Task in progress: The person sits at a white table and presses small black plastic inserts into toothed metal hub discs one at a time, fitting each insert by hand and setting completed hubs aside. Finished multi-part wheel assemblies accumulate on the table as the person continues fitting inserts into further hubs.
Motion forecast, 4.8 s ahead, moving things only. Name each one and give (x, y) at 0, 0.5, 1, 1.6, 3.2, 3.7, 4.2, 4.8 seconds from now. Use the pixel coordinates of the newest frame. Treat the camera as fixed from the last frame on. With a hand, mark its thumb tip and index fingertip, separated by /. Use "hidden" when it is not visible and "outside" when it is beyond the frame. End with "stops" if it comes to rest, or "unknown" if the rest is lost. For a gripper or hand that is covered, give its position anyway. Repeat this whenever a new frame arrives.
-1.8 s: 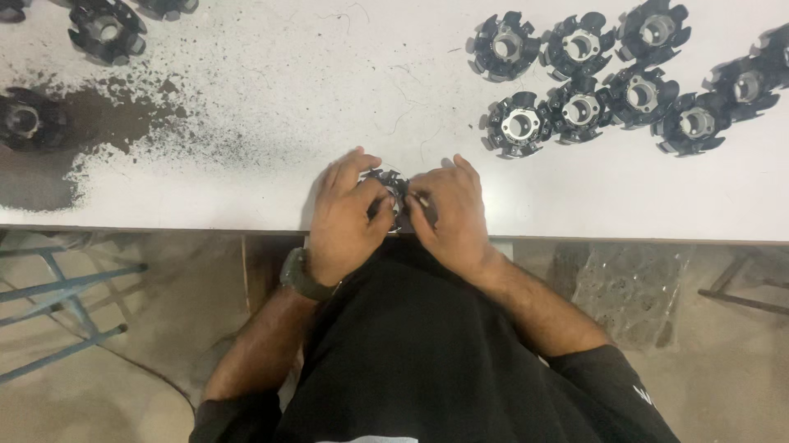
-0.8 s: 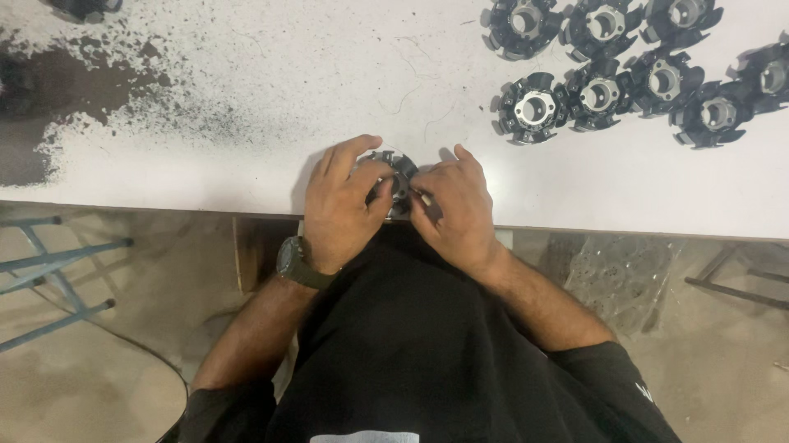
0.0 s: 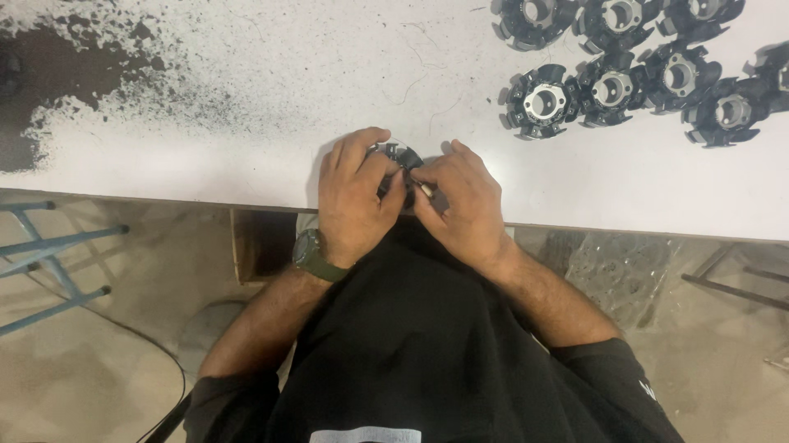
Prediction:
black toothed hub disc: (394, 177) (394, 178) (391, 179) (397, 179) (409, 190) (413, 188) (494, 117) (518, 105)
small hand tool: (423, 188) (422, 191) (434, 183) (430, 175) (435, 203) (481, 158) (528, 114) (503, 158)
left hand: (397, 176)/(392, 172) (390, 178)/(386, 174) (388, 185)/(377, 163) (383, 169)/(386, 153) (395, 194)/(392, 182) (383, 180)/(375, 166) unknown
right hand: (417, 187)/(419, 173) (415, 188)/(416, 176) (427, 180)/(432, 169) (425, 178)/(426, 164) (426, 197)/(428, 192) (438, 190)/(435, 183) (520, 116)/(527, 107) (501, 163)/(515, 149)

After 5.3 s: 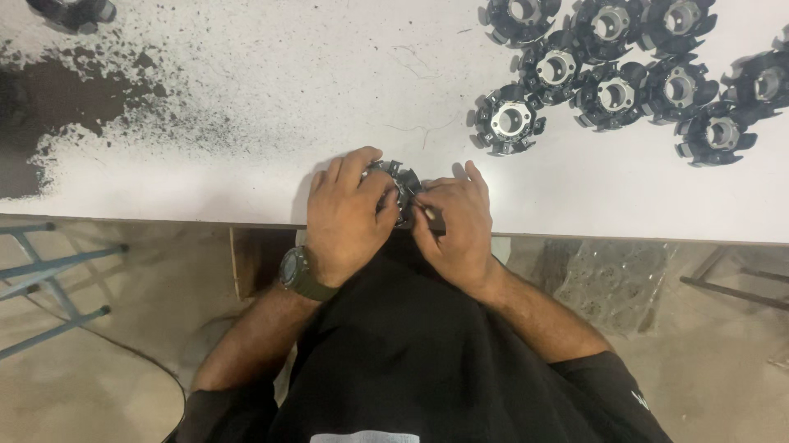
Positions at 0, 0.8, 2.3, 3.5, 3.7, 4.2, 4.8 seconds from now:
black toothed hub disc: (390, 194) (393, 192) (398, 194) (401, 199) (403, 200) stops
small hand tool: (425, 209) (428, 209) (424, 209) (431, 190) (432, 211) stops
right hand: (418, 208)/(421, 198) (421, 205)/(422, 195) (421, 206)/(421, 198) (425, 194)/(428, 181) (420, 208)/(426, 198) (419, 210)/(421, 202) (420, 207)/(421, 204)

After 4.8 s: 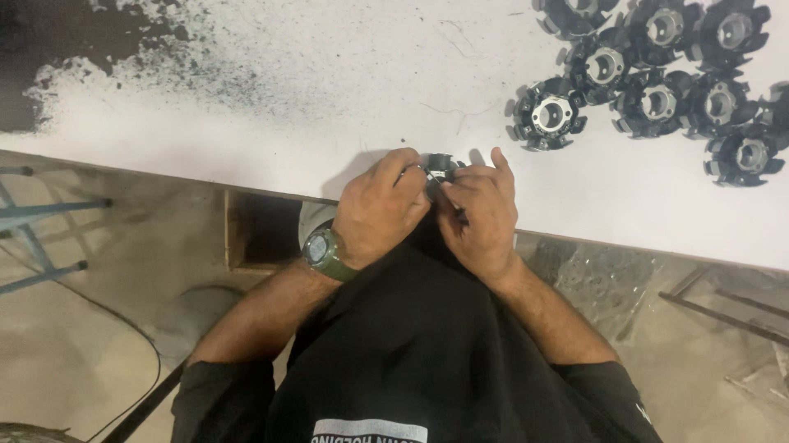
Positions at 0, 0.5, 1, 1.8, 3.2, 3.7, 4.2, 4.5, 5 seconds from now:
black toothed hub disc: (436, 185) (502, 155) (576, 104) (588, 99) stops
black toothed hub disc: hidden hidden hidden (440, 124) (435, 193) stops
black toothed hub disc: hidden (3, 19) (86, 39) (220, 71) stops
small hand tool: (451, 203) (532, 158) (603, 109) (573, 179) (473, 215) (472, 209) (464, 212) stops
left hand: (421, 189)/(421, 177) outside unknown
right hand: (443, 194)/(449, 190) (525, 159)/(534, 151) (593, 113)/(610, 105) (573, 183)/(597, 176) (461, 211)/(474, 200) (460, 203)/(474, 193) (454, 208)/(463, 197) stops

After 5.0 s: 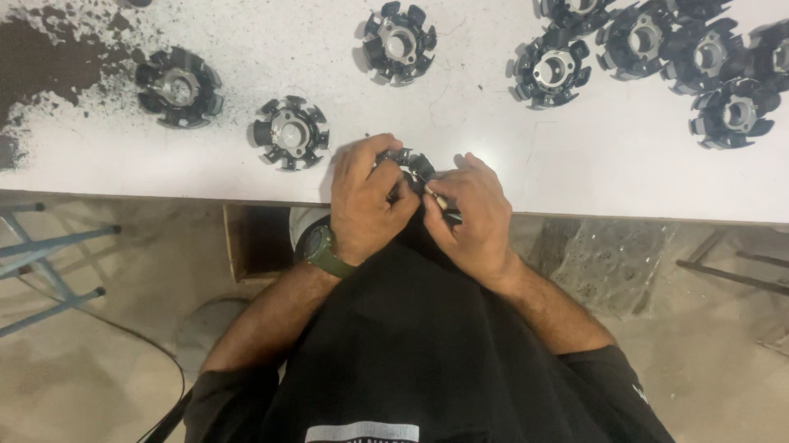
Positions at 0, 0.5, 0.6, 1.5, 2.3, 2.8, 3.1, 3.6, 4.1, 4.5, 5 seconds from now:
black toothed hub disc: (404, 182) (402, 179) (401, 180) (401, 180) (399, 179) (401, 182) (399, 182) (405, 187) (404, 188) (408, 189) (420, 188)
small hand tool: (439, 201) (436, 199) (435, 198) (431, 199) (441, 184) (441, 182) (441, 183) (435, 199) (429, 197) (427, 197) (474, 159)
left hand: (402, 183)/(397, 177) (402, 182)/(401, 171) (399, 185)/(398, 177) (398, 180)/(393, 178) (385, 166)/(385, 151) (395, 167)/(397, 152) (392, 179)/(397, 164) (389, 173)/(394, 158) (386, 183)/(387, 172) (390, 191)/(387, 183) (403, 186)/(400, 177)
right hand: (427, 195)/(434, 184) (426, 195)/(431, 183) (426, 195)/(431, 183) (423, 194)/(424, 184) (431, 181)/(436, 170) (432, 178)/(439, 169) (431, 178)/(438, 169) (426, 192)/(433, 184) (420, 194)/(422, 184) (420, 194)/(422, 184) (426, 185)/(428, 176)

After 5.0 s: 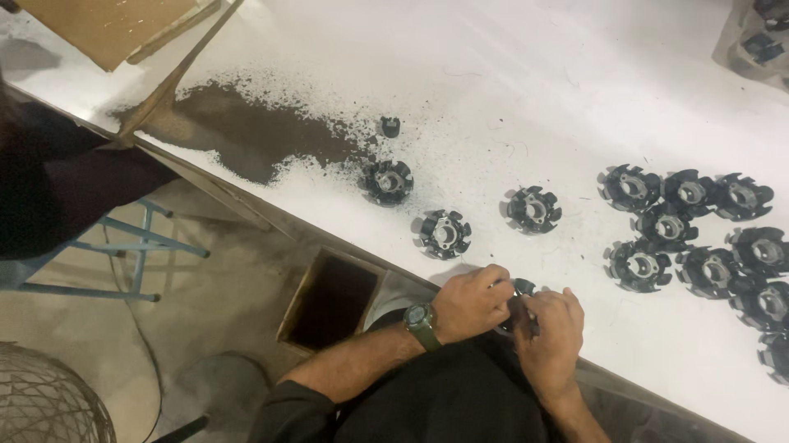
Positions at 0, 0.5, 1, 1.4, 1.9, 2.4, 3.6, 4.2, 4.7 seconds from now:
black toothed hub disc: (518, 308) (592, 286) (599, 286) stops
black toothed hub disc: (443, 234) (455, 239) (495, 281) (496, 285) (498, 292) (486, 288) stops
small hand tool: (567, 303) (611, 290) (535, 286) (526, 285) (522, 299) (523, 294) (514, 303) (515, 307) (521, 297)
left hand: (504, 301)/(505, 293) (476, 262)/(451, 199) (469, 292)/(507, 246) (506, 304)/(500, 248) (499, 293)/(486, 285) (453, 295)/(455, 276) (493, 292)/(494, 282) (487, 287)/(487, 284) (491, 283)/(485, 266)
right hand: (520, 309)/(528, 300) (606, 291)/(617, 288) (536, 291)/(547, 284) (518, 281)/(527, 274) (515, 293)/(525, 287) (513, 290)/(523, 282) (509, 301)/(518, 291) (507, 300)/(514, 291) (512, 293)/(522, 286)

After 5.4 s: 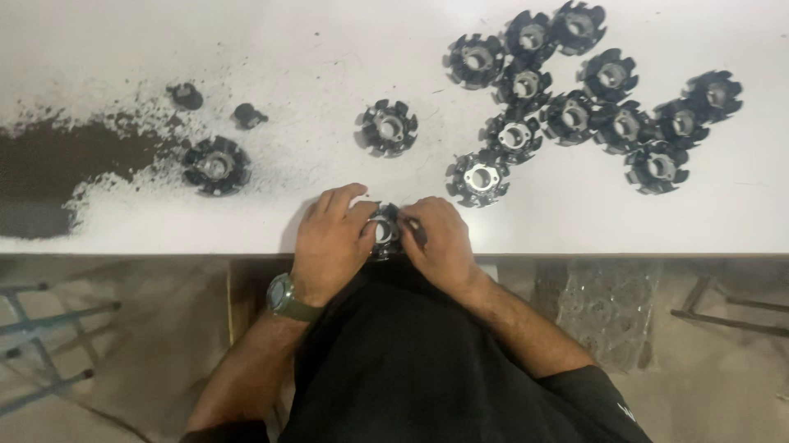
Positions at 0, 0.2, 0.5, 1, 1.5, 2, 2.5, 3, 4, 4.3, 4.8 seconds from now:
black toothed hub disc: (381, 231) (376, 231) (379, 230) (384, 234) (384, 236) (384, 236) (384, 235) (384, 235) (386, 237) (411, 231) (465, 211)
black toothed hub disc: (388, 128) (388, 128) (388, 128) (388, 128) (388, 128) (388, 128) (388, 128) (388, 128) (388, 128) (388, 128) (389, 200)
small hand tool: (411, 224) (409, 223) (407, 223) (408, 222) (404, 242) (406, 240) (404, 240) (407, 242) (403, 243) (429, 233) (487, 211)
left hand: (370, 226)/(367, 208) (365, 224)/(365, 212) (369, 223)/(368, 214) (374, 228)/(372, 218) (366, 230)/(365, 221) (365, 231)/(365, 222) (368, 230)/(364, 219) (369, 227)/(365, 220) (366, 237)/(367, 226) (386, 202)/(369, 175) (413, 232)/(403, 152)
right hand: (402, 225)/(405, 212) (400, 223)/(403, 211) (400, 223)/(400, 211) (400, 225)/(402, 212) (396, 243)/(396, 230) (396, 241)/(398, 229) (395, 240)/(396, 227) (396, 239)/(400, 229) (394, 240)/(393, 232) (424, 229)/(424, 223) (477, 210)/(483, 202)

